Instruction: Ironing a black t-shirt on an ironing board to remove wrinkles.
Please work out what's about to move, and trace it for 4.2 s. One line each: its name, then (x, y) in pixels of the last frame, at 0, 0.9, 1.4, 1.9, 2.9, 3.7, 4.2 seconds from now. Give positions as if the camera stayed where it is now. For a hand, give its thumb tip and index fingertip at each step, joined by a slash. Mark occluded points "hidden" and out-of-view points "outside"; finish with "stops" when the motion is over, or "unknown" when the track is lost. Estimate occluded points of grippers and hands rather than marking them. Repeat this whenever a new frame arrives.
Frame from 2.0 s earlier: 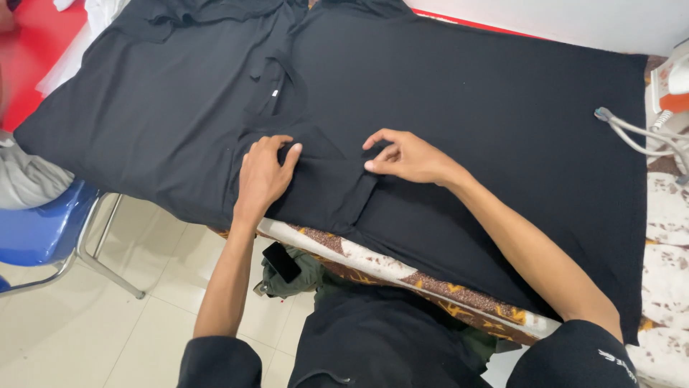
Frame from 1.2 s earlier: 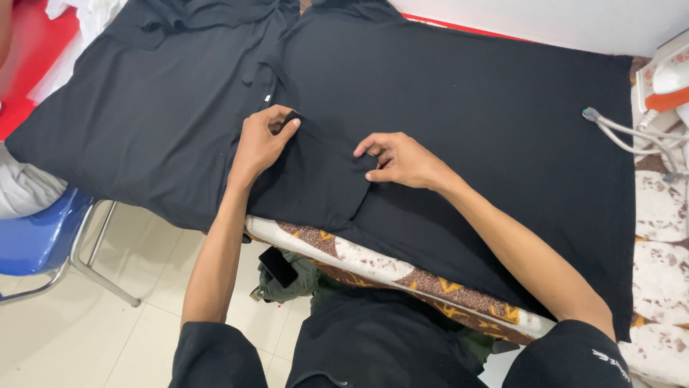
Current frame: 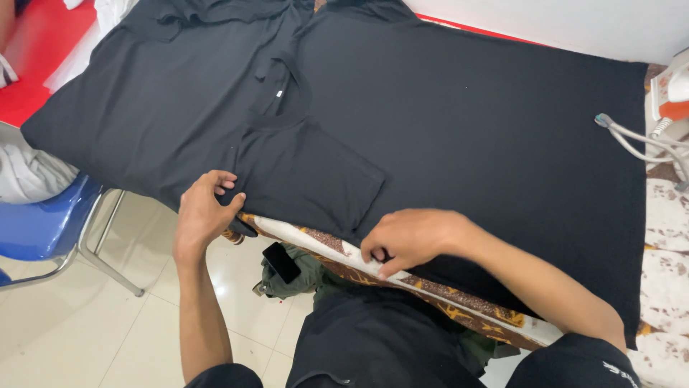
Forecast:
white and orange iron: (672, 99) (672, 99) outside (589, 69) (343, 192) (313, 175) (318, 169)
left hand: (241, 200)/(234, 183) (245, 192)/(233, 167) (241, 192)/(232, 169) (241, 195)/(227, 171) stops

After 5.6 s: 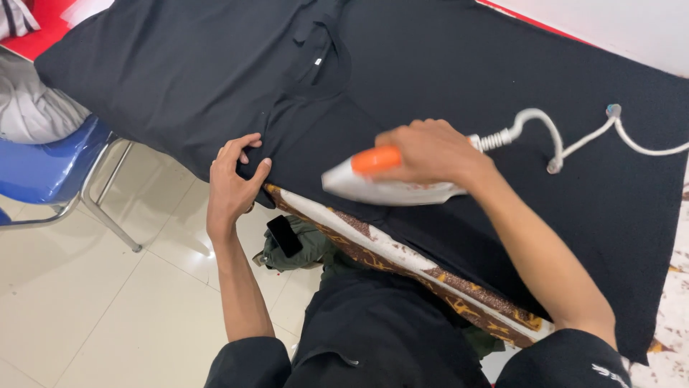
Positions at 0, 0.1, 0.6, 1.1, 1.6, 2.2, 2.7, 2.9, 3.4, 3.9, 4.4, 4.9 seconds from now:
white and orange iron: (398, 175) (392, 160) (343, 130) (338, 118) (336, 131) (376, 136) (399, 158) (403, 169) (427, 176) (486, 126) (510, 255) (589, 165)
right hand: (372, 179)/(382, 161) (362, 150)/(380, 138) (305, 121)/(326, 105) (299, 108)/(328, 95) (299, 125)/(318, 104) (342, 130)/(358, 115) (370, 150)/(388, 136) (377, 176)/(386, 155) (403, 183)/(410, 166) (456, 100)/(488, 107) (486, 271)/(526, 266) (570, 144)/(596, 132)

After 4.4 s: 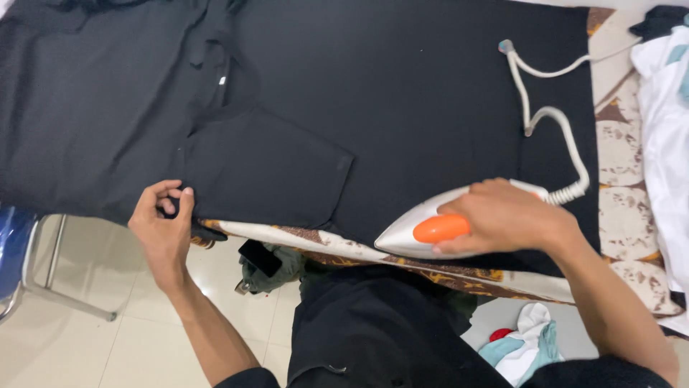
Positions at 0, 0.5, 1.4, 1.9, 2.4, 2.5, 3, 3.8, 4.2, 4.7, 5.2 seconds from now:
white and orange iron: (452, 224) (506, 116) (536, 229) (571, 116) (563, 232) (566, 258) (546, 195) (529, 56) (597, 71) outside outside
left hand: (183, 191)/(179, 185) (186, 193)/(182, 188) (185, 192)/(181, 186) (194, 199)/(189, 192) (189, 198)/(183, 190) (188, 198)/(182, 189) (187, 197)/(181, 189) (172, 195)/(168, 189) (238, 148)/(231, 121) (338, 55)/(339, 38) (344, 20)/outside
right hand: (435, 246)/(469, 231) (483, 100)/(504, 83) (530, 245)/(561, 235) (551, 90)/(581, 97) (555, 248)/(561, 238) (558, 281)/(579, 270) (523, 174)/(548, 169) (521, 3)/(556, 17) (616, 12)/(645, 31) outside outside

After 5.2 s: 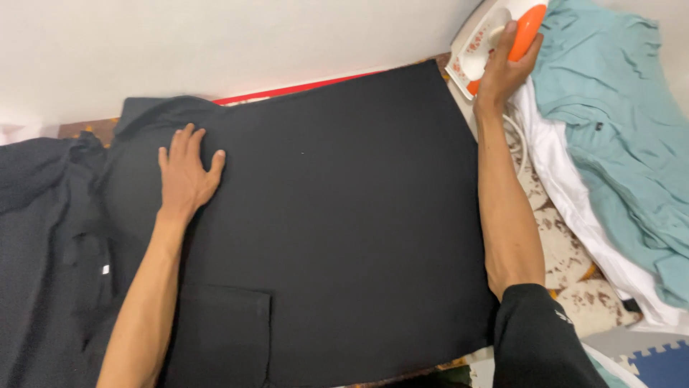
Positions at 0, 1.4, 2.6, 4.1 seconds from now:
black t-shirt: (301, 232) (322, 226) (289, 218) (316, 224)
white and orange iron: (495, 45) (471, 45) stops
left hand: (220, 154)/(203, 132) (204, 133)/(197, 123) (121, 89)/(108, 62) (145, 137)/(115, 133)
right hand: (517, 24)/(519, 29) (304, 146)/(309, 111) stops

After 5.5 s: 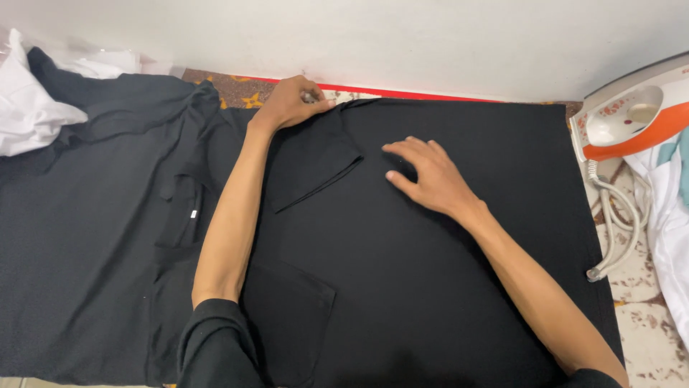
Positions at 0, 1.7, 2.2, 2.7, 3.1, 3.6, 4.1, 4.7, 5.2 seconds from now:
white and orange iron: (635, 113) (635, 113) (664, 108) (619, 114) (407, 154) (319, 151) (293, 147) (291, 130) (285, 137)
left hand: (334, 107)/(327, 102) (236, 113)/(241, 105) (236, 117)/(240, 105) (235, 115)/(237, 107) (232, 118)/(234, 103) (231, 120)/(232, 103) (230, 115)/(236, 103) stops
right hand: (390, 177)/(386, 149) (606, 79)/(617, 72) (680, 106)/outside (649, 107)/(642, 119) (403, 118)/(404, 96) (298, 140)/(298, 128) (262, 134)/(269, 128) (251, 109)/(273, 103) (248, 125)/(261, 110)

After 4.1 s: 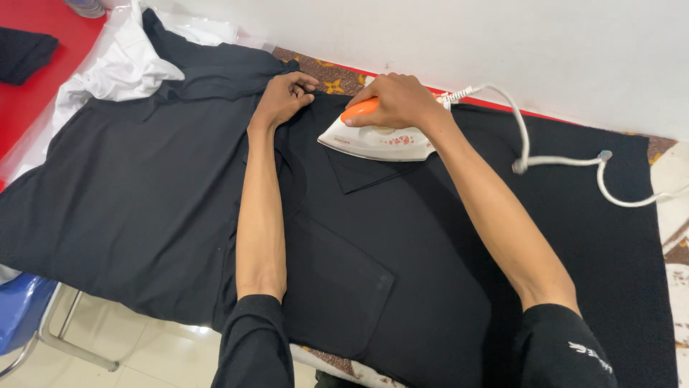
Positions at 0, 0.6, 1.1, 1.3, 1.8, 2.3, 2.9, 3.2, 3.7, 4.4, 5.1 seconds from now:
white and orange iron: (379, 131) (374, 115) (371, 121) (375, 143) (385, 164) (386, 141) (418, 147) (434, 128) (439, 132) (421, 130) (365, 115)
right hand: (348, 115)/(351, 111) (337, 90)/(356, 88) (334, 105)/(346, 93) (349, 144)/(341, 132) (364, 168)/(353, 156) (362, 136)/(358, 124) (396, 144)/(385, 133) (405, 98)/(424, 107) (412, 110)/(434, 113) (391, 103)/(408, 107) (328, 93)/(353, 88)

